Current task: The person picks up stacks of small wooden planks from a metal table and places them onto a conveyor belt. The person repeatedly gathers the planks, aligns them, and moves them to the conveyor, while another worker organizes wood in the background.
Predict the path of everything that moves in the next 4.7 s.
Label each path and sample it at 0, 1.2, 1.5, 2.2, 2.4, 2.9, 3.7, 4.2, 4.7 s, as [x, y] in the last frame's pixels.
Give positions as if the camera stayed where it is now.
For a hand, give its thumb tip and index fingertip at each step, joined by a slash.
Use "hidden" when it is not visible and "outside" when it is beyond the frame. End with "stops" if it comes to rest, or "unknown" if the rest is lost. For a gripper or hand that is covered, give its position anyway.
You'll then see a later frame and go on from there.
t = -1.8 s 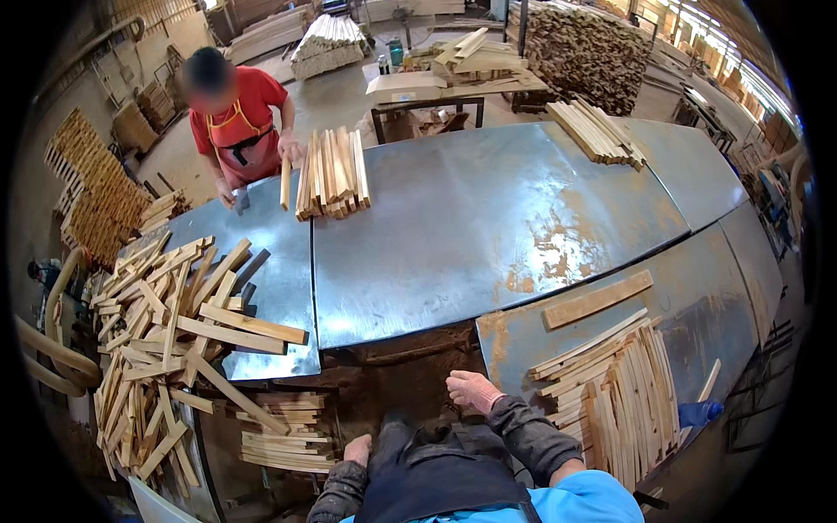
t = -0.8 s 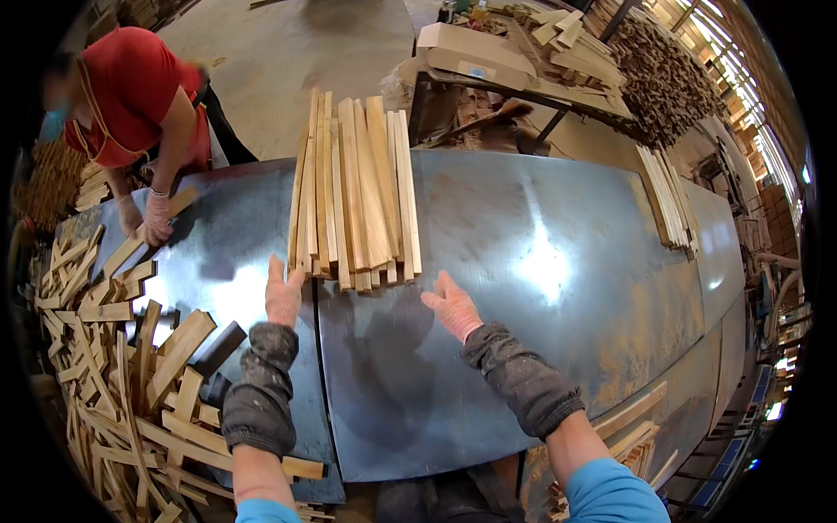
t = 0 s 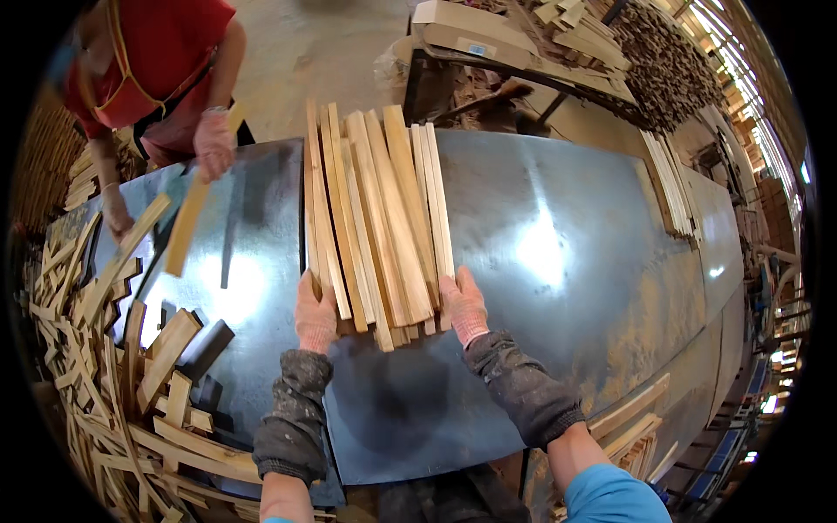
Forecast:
stack of wooden planks: [379, 222] [454, 409] [450, 410] [447, 405] [450, 401] [447, 396] [468, 412] [449, 411] [449, 411]
small bunch of wooden planks: hidden hidden hidden hidden hidden [426, 415] [434, 457] outside outside
left hand: [329, 280]/[306, 265] [437, 472]/[389, 459] [432, 472]/[390, 456] [414, 455]/[395, 435] [428, 442]/[393, 419] [470, 430]/[398, 413] [437, 459]/[396, 416] outside outside
right hand: [440, 275]/[454, 267] [461, 468]/[480, 438] [457, 465]/[477, 433] [470, 452]/[477, 429] [469, 440]/[477, 415] [455, 448]/[456, 414] [477, 476]/[464, 444] [427, 521]/[408, 500] outside

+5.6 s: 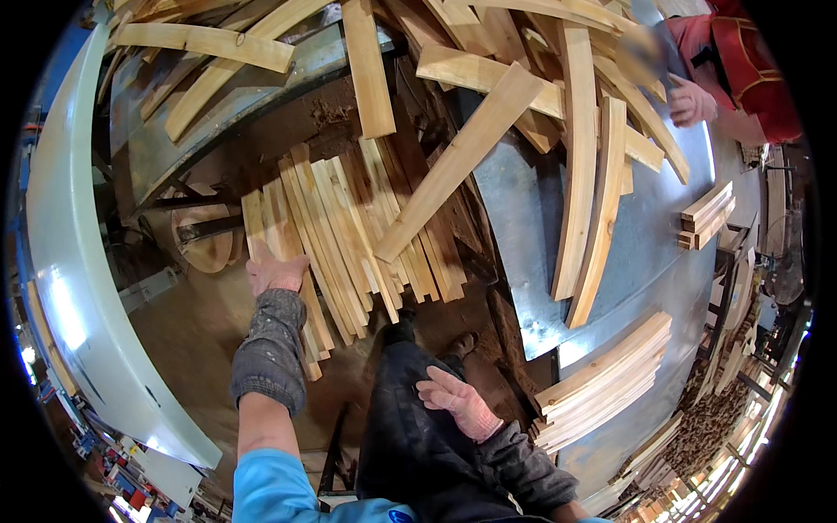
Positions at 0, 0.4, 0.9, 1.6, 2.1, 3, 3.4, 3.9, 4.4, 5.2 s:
small bunch of wooden planks: [281, 275] [283, 261] [284, 249] [289, 266] [289, 266] [289, 266] hidden hidden hidden hidden
long flat wooden plank: [458, 162] [458, 162] [461, 165] [506, 354] [605, 419] [635, 445] [659, 445] [545, 515] outside [443, 522]
left hand: [304, 262]/[256, 242] [316, 262]/[269, 242] [322, 270]/[274, 246] [419, 402]/[446, 399] [495, 430]/[493, 409] [596, 444]/[590, 451] [598, 463]/[594, 460] [560, 428]/[556, 421] [535, 401]/[527, 394] [479, 418]/[476, 410]
right hand: [434, 393]/[431, 371] [420, 347]/[419, 328] [401, 233]/[405, 230] [446, 382]/[426, 346] [539, 410]/[529, 376] [613, 423]/[604, 393] [629, 443]/[627, 429] [529, 495]/[522, 488] [392, 511]/[392, 511] [390, 510]/[404, 520]

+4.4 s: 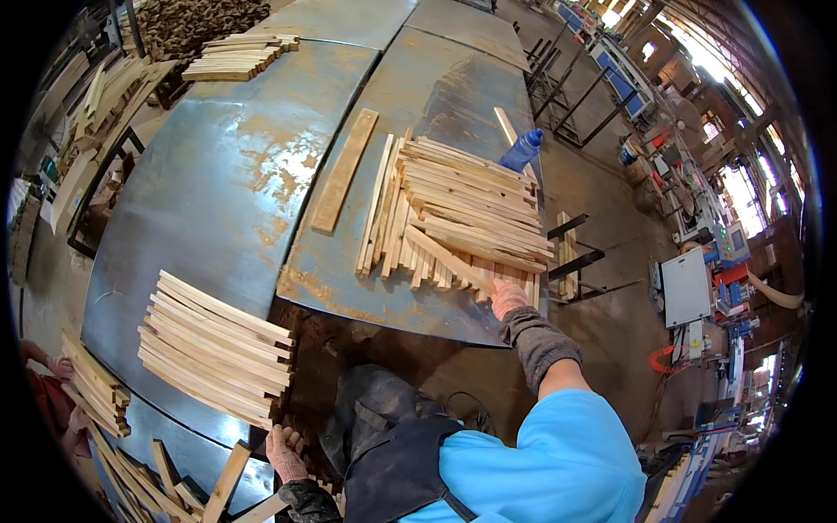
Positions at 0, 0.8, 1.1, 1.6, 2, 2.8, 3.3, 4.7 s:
narrow wooden plank: hidden [202, 400] [202, 400] [194, 399] [208, 446] outside outside hidden
left hand: [274, 428]/[279, 425] [325, 429]/[326, 427] [295, 440]/[297, 441] [257, 409]/[262, 411] [295, 451]/[292, 449] [409, 497]/[414, 494] [420, 486]/[424, 476] [214, 381]/[207, 390]
right hand: [495, 295]/[496, 288] [502, 273]/[502, 243] [496, 267]/[497, 234] [424, 303]/[424, 279] [352, 327]/[344, 305] [350, 329]/[341, 312] [344, 362]/[333, 344] [218, 310]/[237, 301]

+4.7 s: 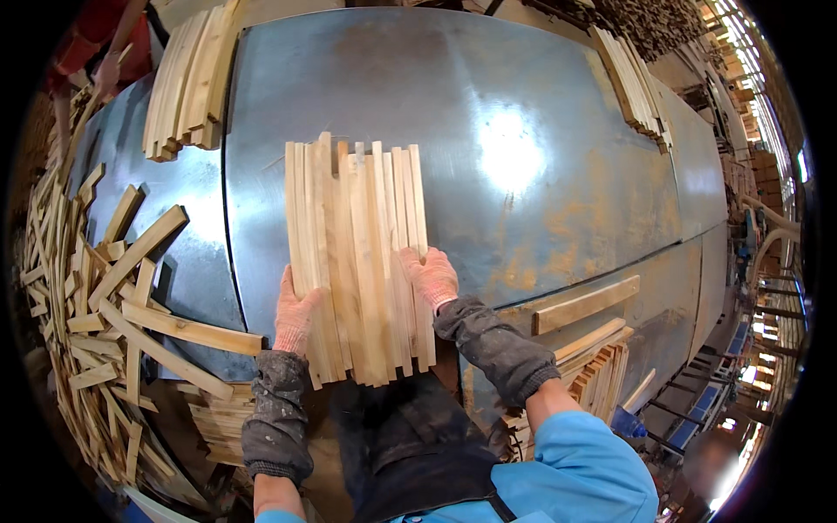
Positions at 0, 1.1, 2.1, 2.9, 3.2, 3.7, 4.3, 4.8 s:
stack of wooden planks: [360, 261] outside outside outside outside outside hidden hidden
left hand: [321, 288]/[297, 264] outside outside outside outside outside outside [330, 511]/[326, 497]
right hand: [408, 248]/[423, 257] [244, 493]/[250, 480] outside outside outside outside outside [416, 510]/[413, 506]

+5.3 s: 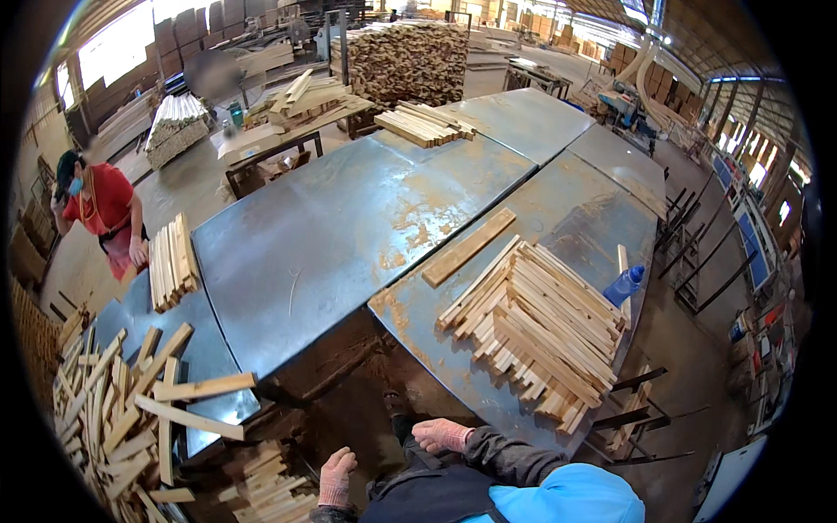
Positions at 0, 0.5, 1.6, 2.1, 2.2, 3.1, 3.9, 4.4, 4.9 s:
second stack of wooden planks: [173, 261] [173, 261] [173, 261] [175, 263] [176, 264] [250, 274] [285, 311] stops
knotted wooden plank: hidden [186, 250] [186, 250] [186, 244] [186, 245] [258, 238] [425, 269] [536, 370] [535, 359]
left hand: [350, 454]/[351, 449] [322, 379]/[323, 381] [186, 313]/[176, 324] [172, 295]/[160, 301] [172, 293]/[164, 298] [256, 322]/[247, 324] [267, 354]/[261, 360] [266, 350]/[260, 356] [276, 352]/[264, 361]
right hand: [416, 430]/[416, 432] [367, 334]/[369, 336] [224, 286]/[232, 286] [198, 276]/[211, 265] [198, 277]/[211, 267] [292, 289]/[305, 283] [443, 349]/[453, 349] [578, 426]/[595, 425] [549, 371]/[558, 376]

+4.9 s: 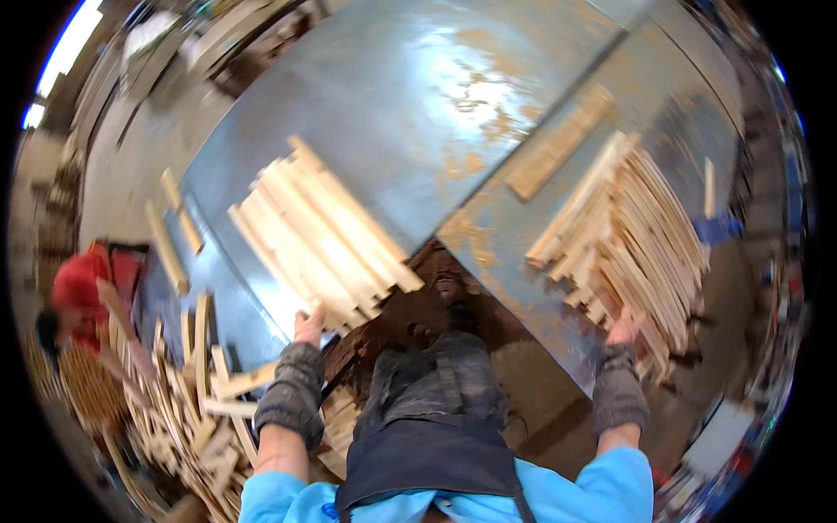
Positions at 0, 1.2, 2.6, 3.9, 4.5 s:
knotted wooden plank: [625, 303] [604, 305] hidden hidden hidden
flat wooden plank: hidden hidden [325, 268] [301, 268] [301, 268]
left hand: [323, 305]/[310, 310] [338, 324]/[324, 312] [365, 339]/[377, 341] [364, 335]/[368, 338] [338, 289]/[327, 300]
right hand: [631, 307]/[636, 309] [363, 333]/[365, 321] [261, 212]/[252, 195] [252, 207]/[239, 199] [255, 214]/[247, 200]

